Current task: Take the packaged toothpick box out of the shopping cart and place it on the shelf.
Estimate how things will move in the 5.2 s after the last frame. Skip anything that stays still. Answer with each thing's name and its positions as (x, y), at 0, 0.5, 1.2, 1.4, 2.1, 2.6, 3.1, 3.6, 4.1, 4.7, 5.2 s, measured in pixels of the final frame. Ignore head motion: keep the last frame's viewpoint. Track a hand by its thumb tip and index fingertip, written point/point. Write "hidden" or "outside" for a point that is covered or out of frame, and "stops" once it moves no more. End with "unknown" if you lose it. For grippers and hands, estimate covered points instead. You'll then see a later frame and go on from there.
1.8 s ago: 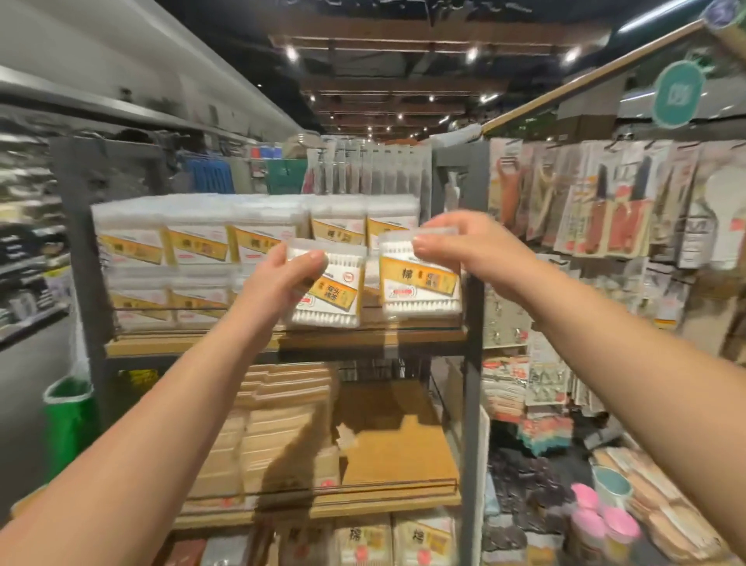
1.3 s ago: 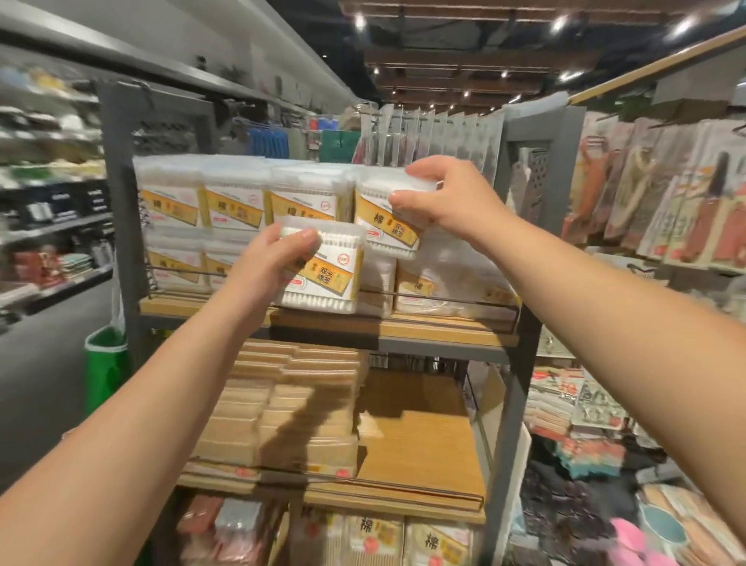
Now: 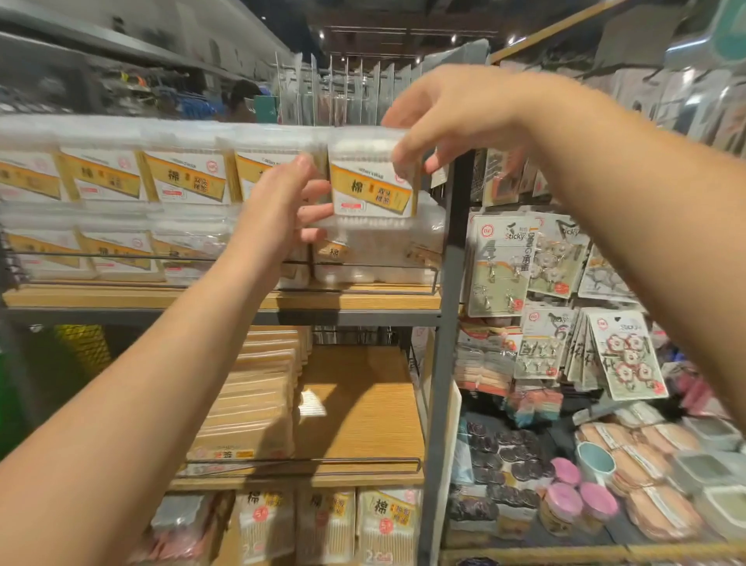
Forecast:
clear box of swabs with yellow label: (373, 176) (359, 173) stops
left hand: (304, 150)/(321, 170) (321, 169)/(324, 170) (569, 315)/(579, 323) outside outside outside outside outside outside outside outside
right hand: (394, 165)/(391, 157) (370, 153)/(365, 126) (633, 326)/(637, 291) outside outside outside outside outside outside outside outside

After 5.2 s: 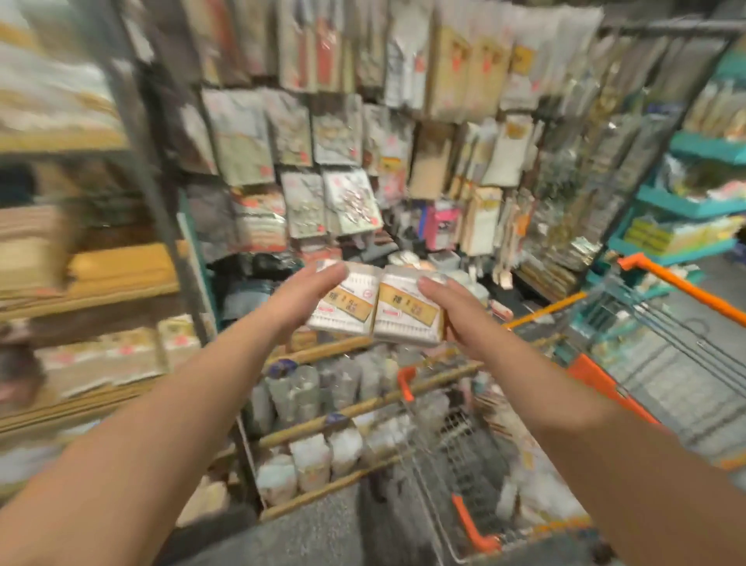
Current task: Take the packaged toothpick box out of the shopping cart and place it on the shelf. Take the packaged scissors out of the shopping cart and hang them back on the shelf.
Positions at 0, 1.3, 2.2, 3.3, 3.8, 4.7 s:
clear box of swabs with yellow label: (346, 299) outside outside hidden hidden hidden
clear box of swabs with yellow label: (409, 307) outside outside hidden hidden hidden
left hand: (340, 268)/(332, 275) outside outside (382, 123)/(391, 118) (586, 312)/(585, 306) (537, 388)/(530, 396)
right hand: (407, 284)/(408, 287) outside outside (444, 151)/(462, 173) (640, 344)/(642, 366) (579, 395)/(581, 405)

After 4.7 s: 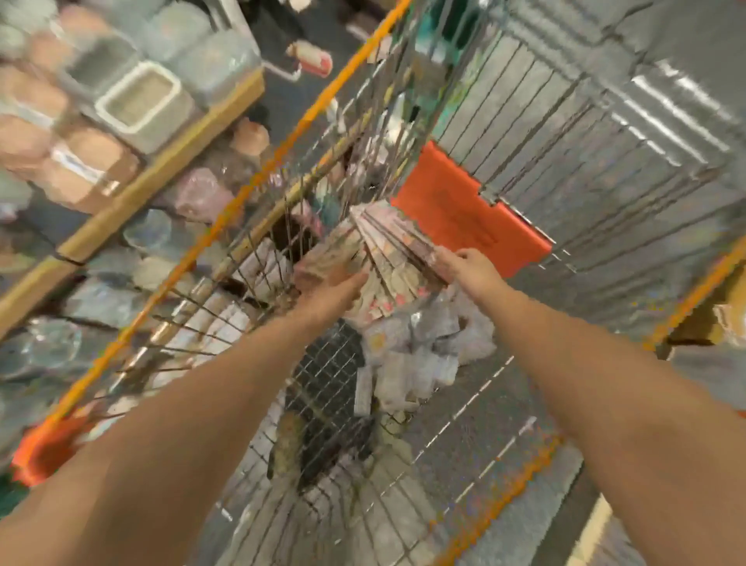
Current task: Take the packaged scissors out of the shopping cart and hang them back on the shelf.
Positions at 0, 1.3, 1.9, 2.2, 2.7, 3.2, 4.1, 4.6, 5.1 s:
packaged cream-handled scissors: (408, 237) (421, 252) (345, 320) (338, 326) (335, 329) (329, 350) (119, 538) hidden hidden
packaged cream-handled scissors: hidden (388, 256) (405, 256) (414, 267) (351, 312) (343, 327) (114, 563) hidden hidden
packaged cream-handled scissors: hidden hidden (380, 253) (380, 253) (380, 253) (381, 261) (191, 535) hidden hidden
left hand: (368, 276)/(365, 283) (382, 263)/(381, 267) (342, 312)/(337, 306) (335, 315)/(330, 311) (349, 304)/(345, 305) (344, 333)/(331, 321) (145, 533)/(120, 524) unknown
right hand: (436, 249)/(441, 261) (442, 257)/(445, 266) (406, 278)/(425, 269) (417, 280)/(422, 275) (368, 325)/(364, 320) (387, 276)/(402, 268) (259, 430)/(274, 430) unknown

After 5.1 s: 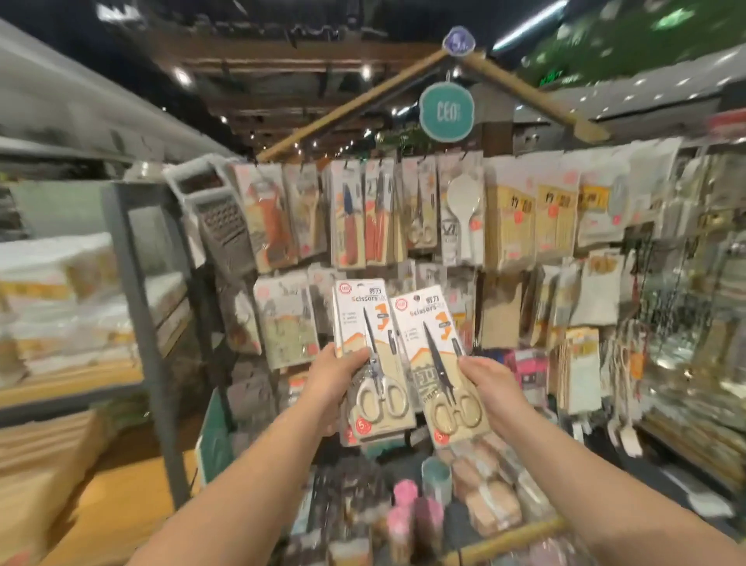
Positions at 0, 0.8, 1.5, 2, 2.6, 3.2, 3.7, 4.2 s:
packaged cream-handled scissors: (347, 368) (363, 208) (357, 217) (384, 222) (365, 218) (371, 211) (434, 199) (428, 200)
packaged cream-handled scissors: (373, 358) (381, 201) (382, 213) (409, 206) (436, 195) (424, 192) hidden hidden
packaged cream-handled scissors: (438, 365) (432, 176) (424, 164) (424, 164) hidden hidden hidden hidden
left hand: (369, 351)/(363, 345) (378, 199)/(374, 196) (380, 210)/(375, 204) (389, 196)/(386, 203) (360, 197)/(363, 199) (358, 196)/(367, 199) (394, 218)/(386, 218) (396, 226)/(391, 227)
right hand: (456, 358)/(451, 362) (457, 182)/(455, 187) (429, 197)/(431, 206) (420, 213)/(426, 220) (448, 199)/(451, 201) (389, 235)/(387, 241) (439, 223)/(439, 223) (433, 222)/(445, 228)

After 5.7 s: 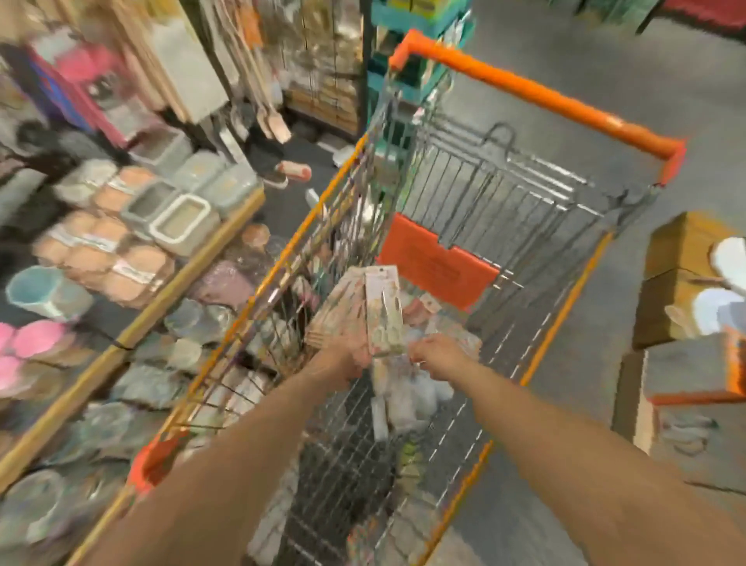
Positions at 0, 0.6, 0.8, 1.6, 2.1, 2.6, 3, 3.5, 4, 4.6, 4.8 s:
packaged cream-handled scissors: (384, 309) (381, 306) (383, 306) (316, 390) (328, 387) (326, 379) (317, 382) (315, 390) (320, 378) (39, 407) outside
packaged orange-handled knife: (420, 312) (420, 312) (420, 312) (420, 312) (403, 307) (432, 302) (336, 391) (329, 402) (338, 386) (143, 385) outside
packaged beige-handled knife: hidden hidden hidden (372, 329) (372, 329) (372, 329) (372, 329) (374, 331) (392, 325) (54, 485) hidden
left hand: (364, 341)/(368, 350) (333, 365)/(346, 378) (334, 367)/(341, 379) (324, 382)/(319, 380) (337, 388)/(332, 389) (328, 364)/(324, 379) (339, 375)/(336, 383) (334, 391)/(329, 387) (342, 375)/(340, 373) (119, 397)/(114, 382) outside
right hand: (407, 354)/(418, 363) (377, 328)/(392, 332) (377, 327)/(393, 327) (371, 363)/(372, 364) (395, 316)/(397, 322) (442, 288)/(436, 292) (345, 361)/(346, 366) (367, 335)/(386, 326) (389, 351)/(396, 351) (190, 453)/(209, 428) outside

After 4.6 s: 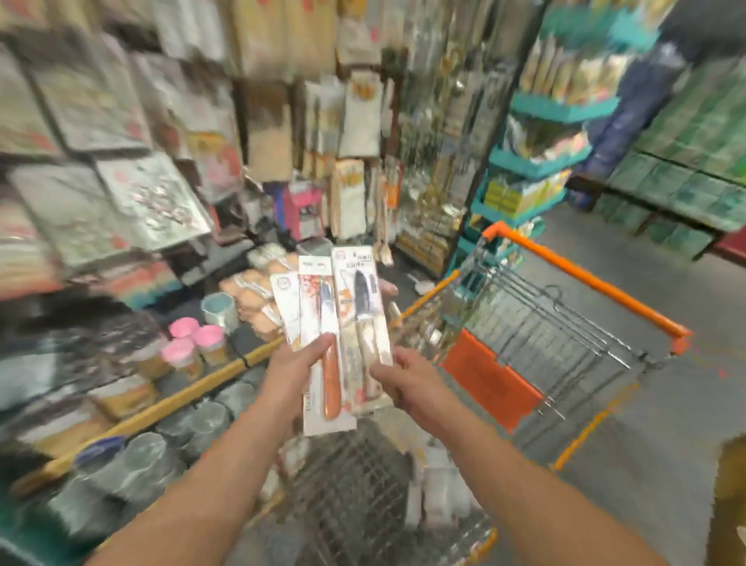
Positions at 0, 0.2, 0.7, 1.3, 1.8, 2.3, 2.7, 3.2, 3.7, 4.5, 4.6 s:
packaged cream-handled scissors: (291, 333) (158, 276) outside outside outside outside outside outside outside outside outside
packaged orange-handled knife: (326, 345) (217, 289) outside outside outside outside outside outside outside outside outside
packaged beige-handled knife: (364, 327) (253, 271) outside outside outside outside outside stops
left hand: (335, 336)/(328, 332) (223, 282)/(220, 280) outside outside outside outside outside outside outside outside outside
right hand: (364, 369)/(367, 367) (257, 325)/(261, 317) outside outside outside outside outside outside outside outside outside

